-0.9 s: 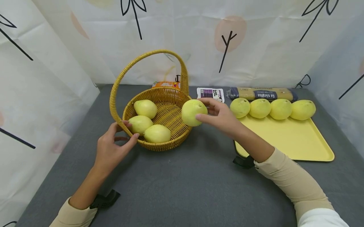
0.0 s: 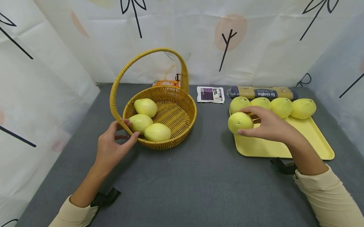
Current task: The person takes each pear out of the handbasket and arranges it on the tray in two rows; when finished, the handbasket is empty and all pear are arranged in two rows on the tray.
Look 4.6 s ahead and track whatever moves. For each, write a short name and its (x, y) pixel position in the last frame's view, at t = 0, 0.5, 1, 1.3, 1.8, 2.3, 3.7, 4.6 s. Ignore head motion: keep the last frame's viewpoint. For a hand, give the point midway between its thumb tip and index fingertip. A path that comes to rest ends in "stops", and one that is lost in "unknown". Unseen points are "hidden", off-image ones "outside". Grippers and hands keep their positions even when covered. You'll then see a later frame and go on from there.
yellow-green pear: (146, 107) (146, 107) (146, 107) (146, 107) (146, 107) (146, 107) (152, 106) (155, 108)
right hand: (238, 123) (244, 121) (248, 121) (242, 114) (197, 112) (156, 107) (152, 105) (150, 104)

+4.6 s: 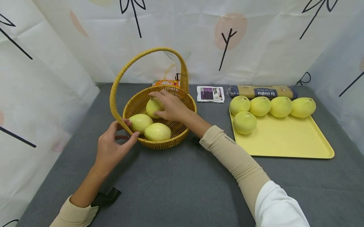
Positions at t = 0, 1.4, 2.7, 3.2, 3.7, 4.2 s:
yellow-green pear: (155, 108) (161, 106) (177, 109) (190, 107) (216, 104) (243, 106)
right hand: (150, 104) (154, 101) (176, 104) (191, 101) (218, 99) (247, 100)

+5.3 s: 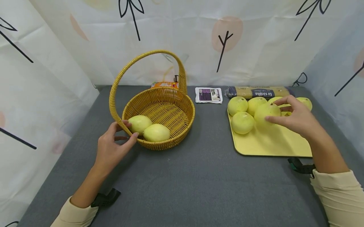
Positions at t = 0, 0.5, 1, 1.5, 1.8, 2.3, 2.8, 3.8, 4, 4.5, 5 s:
yellow-green pear: (267, 116) (262, 121) stops
yellow-green pear: (156, 132) (156, 132) (156, 132) (156, 132) (156, 132) (156, 132) (156, 132) (165, 130) (166, 130) (165, 125) (174, 115)
right hand: (270, 110) (267, 118) (268, 119) (266, 115) (264, 109) (222, 108) (162, 125) (165, 129) (165, 129) (166, 124) (175, 113)

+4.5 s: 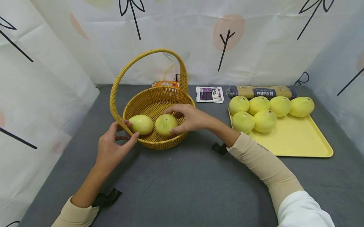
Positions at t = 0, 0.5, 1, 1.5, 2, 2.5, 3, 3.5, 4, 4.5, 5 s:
yellow-green pear: (166, 125) (175, 115) (194, 114) (216, 114) (252, 109) (284, 103) (292, 113) (288, 122) stops
right hand: (167, 124) (176, 113) (196, 110) (220, 111) (257, 105) (289, 100) (298, 108) (296, 118) (296, 117) (290, 109) (252, 104)

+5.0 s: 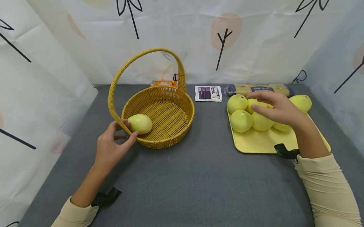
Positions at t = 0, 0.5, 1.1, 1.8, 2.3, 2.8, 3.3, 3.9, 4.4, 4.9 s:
yellow-green pear: (140, 124) (140, 124) (140, 124) (147, 121) (147, 120) (150, 118) (158, 113) (170, 111) (191, 109) (225, 109)
right hand: (250, 103) (192, 108) (142, 122) (145, 119) (144, 119) (147, 116) (155, 111) (168, 109) (188, 105) (224, 106)

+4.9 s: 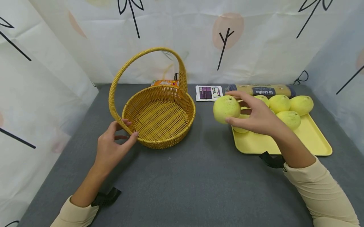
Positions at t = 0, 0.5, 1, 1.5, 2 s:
yellow-green pear: (227, 110) (266, 104) (309, 93) (318, 111) (310, 121)
right hand: (226, 107) (266, 101) (314, 87) (325, 105) (312, 117)

